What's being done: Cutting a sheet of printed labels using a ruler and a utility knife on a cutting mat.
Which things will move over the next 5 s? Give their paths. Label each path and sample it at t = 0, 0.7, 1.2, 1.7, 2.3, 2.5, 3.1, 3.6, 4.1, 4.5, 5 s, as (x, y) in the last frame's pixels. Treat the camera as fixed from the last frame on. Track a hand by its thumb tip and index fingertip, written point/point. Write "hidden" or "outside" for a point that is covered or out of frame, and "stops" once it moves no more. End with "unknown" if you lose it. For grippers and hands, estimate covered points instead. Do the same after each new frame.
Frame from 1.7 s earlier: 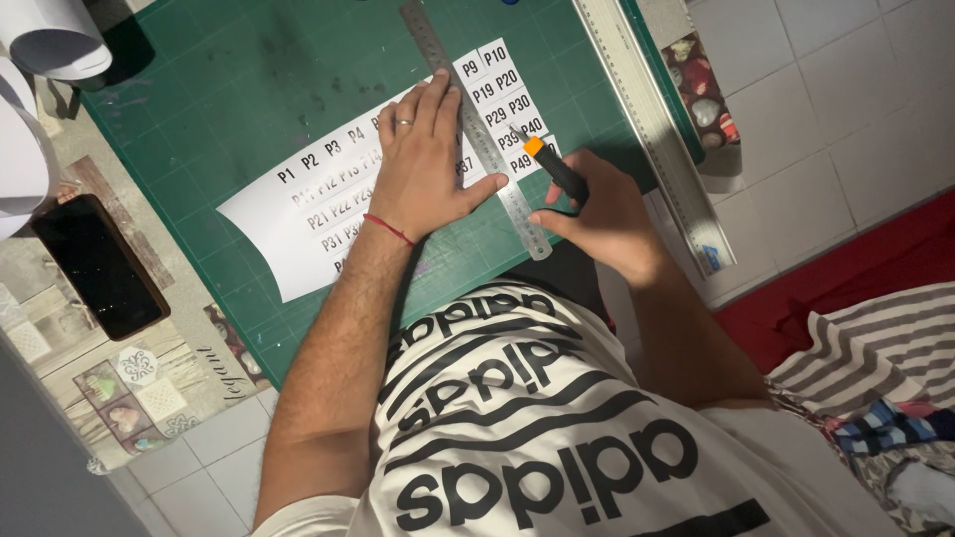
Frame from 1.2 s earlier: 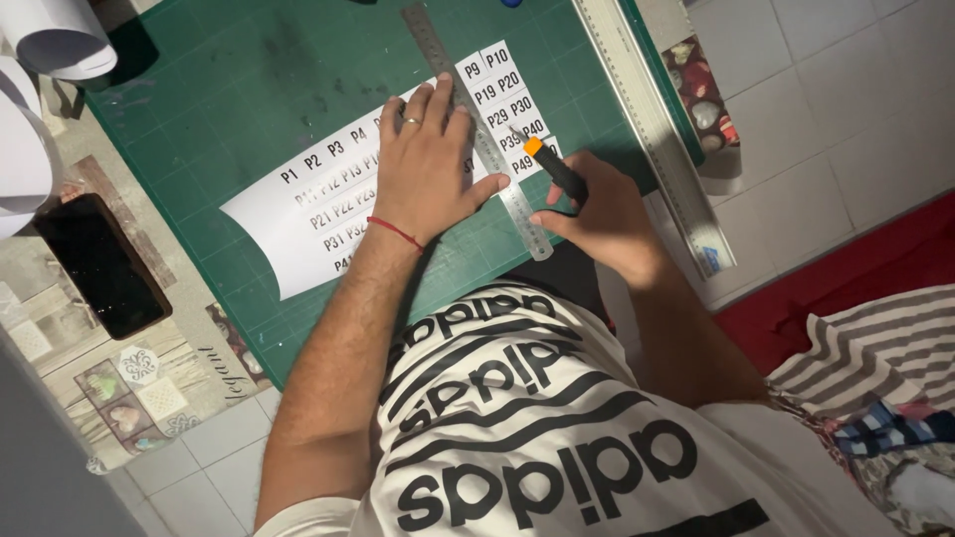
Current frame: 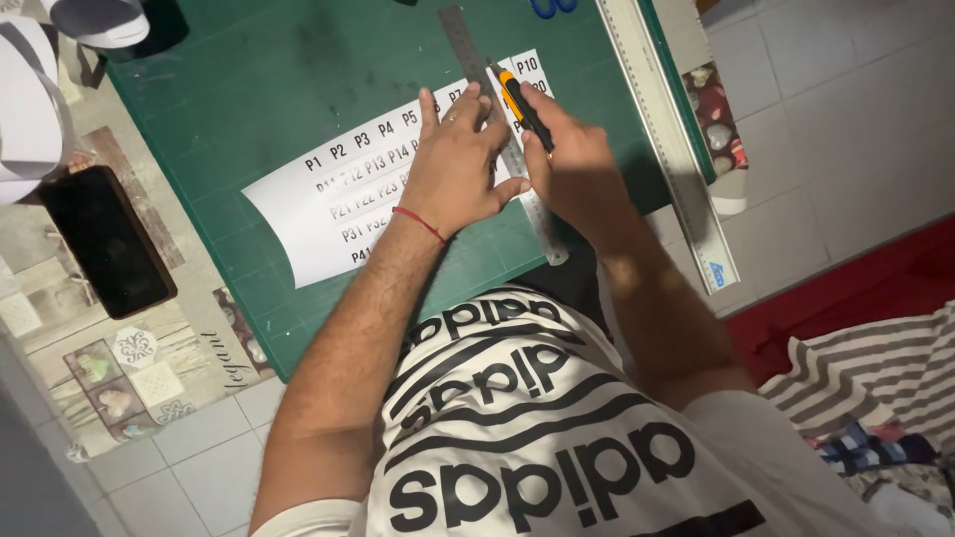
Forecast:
orange and black utility knife: (522, 107) (517, 115) (524, 130) (534, 153) (546, 175) (550, 184) (561, 207) (563, 216) (572, 237) (582, 238) (597, 216)
left hand: (529, 186)/(506, 137) (525, 187)/(502, 136) (528, 187)/(511, 118) (529, 189)/(502, 140) (530, 188)/(500, 142) (529, 188)/(499, 141) (528, 191)/(502, 142) (530, 188)/(501, 138) (530, 189)/(500, 140) (530, 188)/(500, 139) (529, 187)/(490, 148)
right hand: (529, 136)/(524, 86) (526, 143)/(520, 94) (535, 159)/(526, 108) (543, 178)/(539, 128) (556, 204)/(547, 151) (561, 213)/(553, 161) (568, 241)/(567, 184) (570, 250)/(570, 193) (580, 271)/(581, 212) (593, 267)/(585, 212) (572, 249)/(592, 246)

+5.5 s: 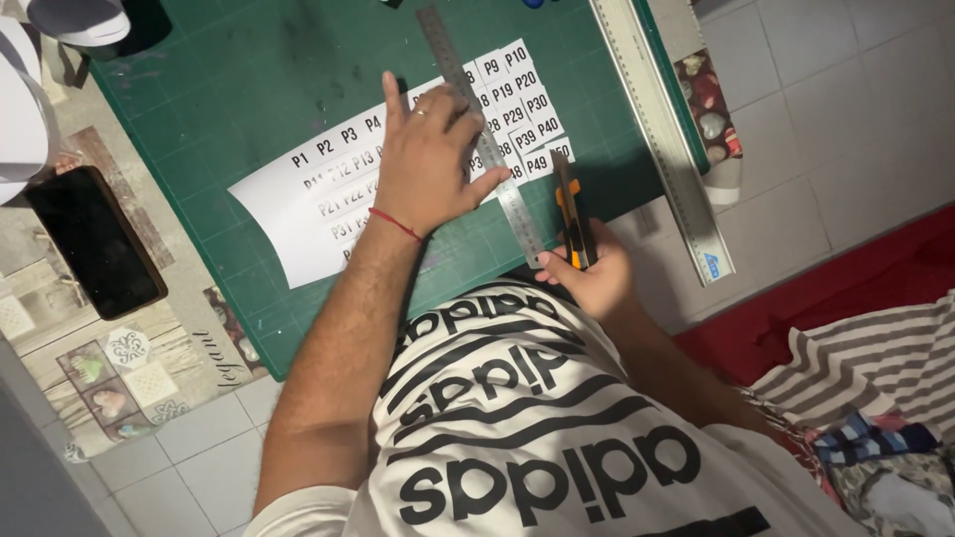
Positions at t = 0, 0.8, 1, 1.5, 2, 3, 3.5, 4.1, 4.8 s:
left hand: (516, 169)/(481, 125) (496, 176)/(472, 130) (489, 180)/(465, 136) (496, 179)/(458, 103) (496, 179)/(457, 102) (495, 187)/(457, 103) (494, 187)/(456, 104) (495, 186)/(457, 103) (496, 190)/(457, 135)

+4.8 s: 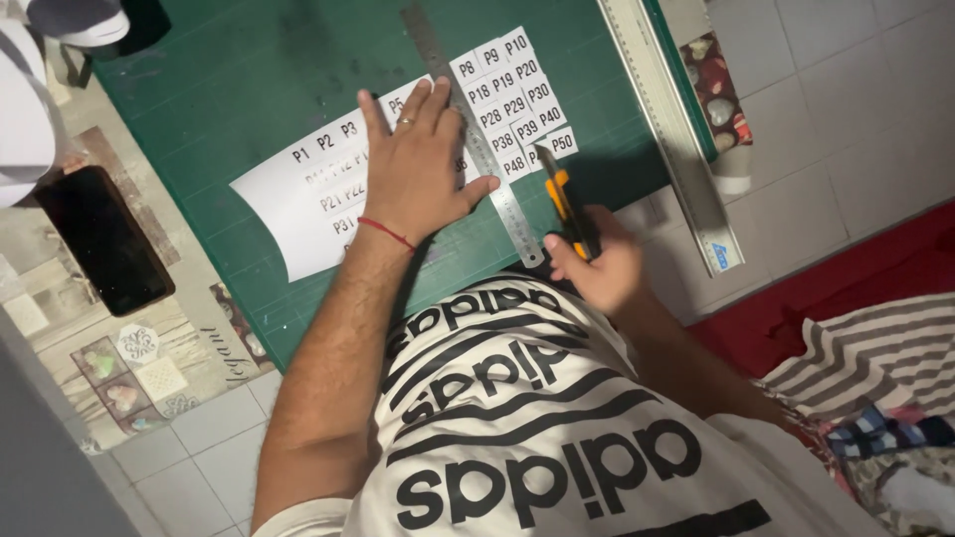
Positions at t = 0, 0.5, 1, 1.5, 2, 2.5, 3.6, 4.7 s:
orange and black utility knife: (566, 206) (531, 131) (481, 109) (477, 108) (481, 118) (494, 145) (521, 191) (540, 236)
left hand: (498, 182)/(458, 127) (497, 185)/(471, 145) (493, 185)/(472, 139) (494, 184)/(473, 138) (495, 183)/(474, 134) (495, 186)/(472, 139) stops
right hand: (550, 239)/(562, 225) (536, 165)/(542, 123) (490, 139)/(482, 84) (487, 137)/(479, 84) (494, 150)/(482, 96) (508, 172)/(495, 121) (529, 225)/(522, 165) (554, 272)/(547, 219)

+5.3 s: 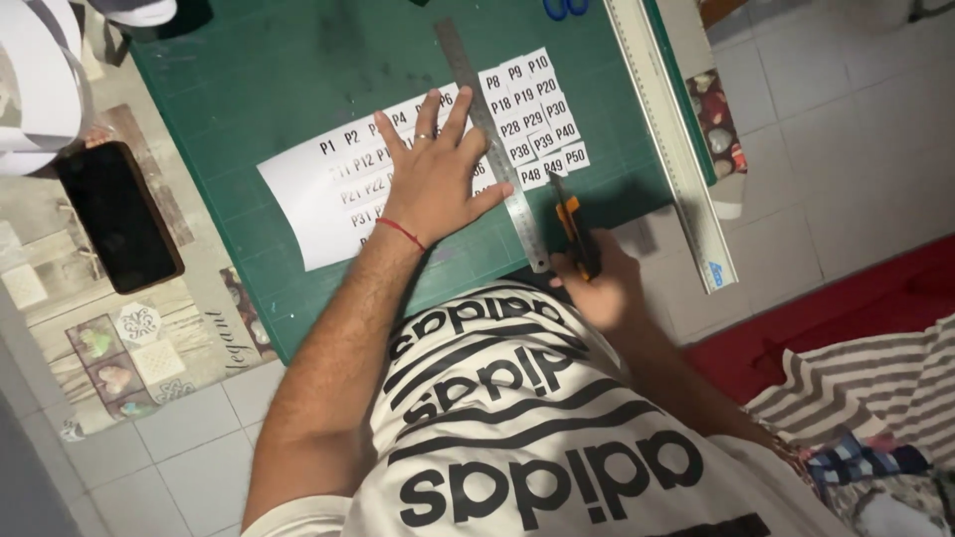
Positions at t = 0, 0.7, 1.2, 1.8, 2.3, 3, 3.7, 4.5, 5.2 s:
short steel ruler: (492, 145) (482, 158) (472, 159) stops
orange and black utility knife: (573, 228) (560, 224) (557, 221) (556, 222) (557, 222) (557, 225) (554, 226) (554, 225) (536, 162)
left hand: (510, 190)/(477, 159) (500, 201)/(467, 124) (492, 203)/(458, 144) (492, 202)/(456, 110) (490, 203)/(457, 111) (488, 204)/(457, 113) (485, 205)/(455, 114) (487, 206)/(456, 156) (488, 204)/(460, 140)
right hand: (558, 261)/(572, 242) (533, 266)/(554, 258) (529, 270)/(548, 253) (527, 271)/(547, 254) (526, 270)/(546, 255) (527, 272)/(546, 255) (523, 271)/(548, 254) (525, 271)/(548, 255) (539, 199)/(545, 161)

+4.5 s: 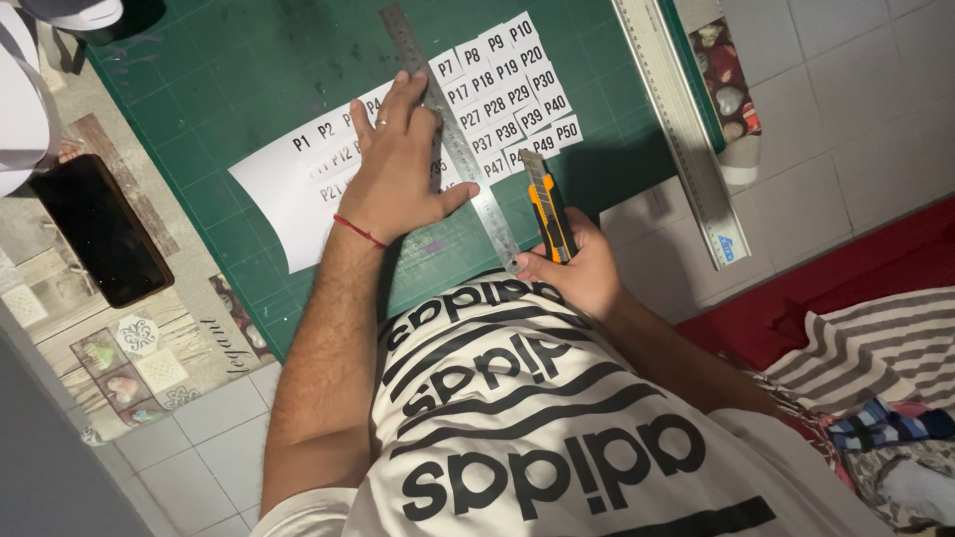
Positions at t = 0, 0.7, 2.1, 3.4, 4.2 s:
orange and black utility knife: (548, 207) (520, 144) (461, 113) (495, 185) (515, 222)
left hand: (474, 192)/(437, 141) (475, 190)/(441, 123) (466, 186)/(442, 101) (470, 188)/(449, 137) (454, 177)/(445, 150)
right hand: (519, 258)/(543, 239) (525, 185)/(530, 142) (470, 148)/(464, 91) (506, 220)/(501, 163) (525, 261)/(520, 199)

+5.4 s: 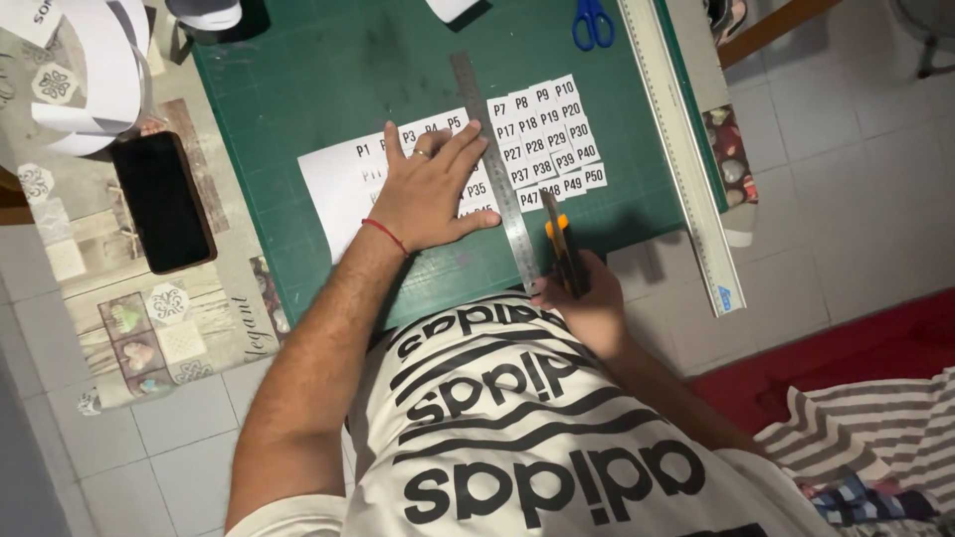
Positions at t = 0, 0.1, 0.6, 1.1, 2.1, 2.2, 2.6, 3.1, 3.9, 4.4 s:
short steel ruler: (497, 175) (497, 174) (477, 183) stops
orange and black utility knife: (564, 246) (564, 245) (534, 252) stops
left hand: (506, 218)/(479, 143) (504, 212)/(481, 138) (488, 211)/(459, 159) (488, 207)/(464, 132) stops
right hand: (539, 282)/(556, 274) (539, 281)/(554, 272) (519, 289)/(534, 274) stops

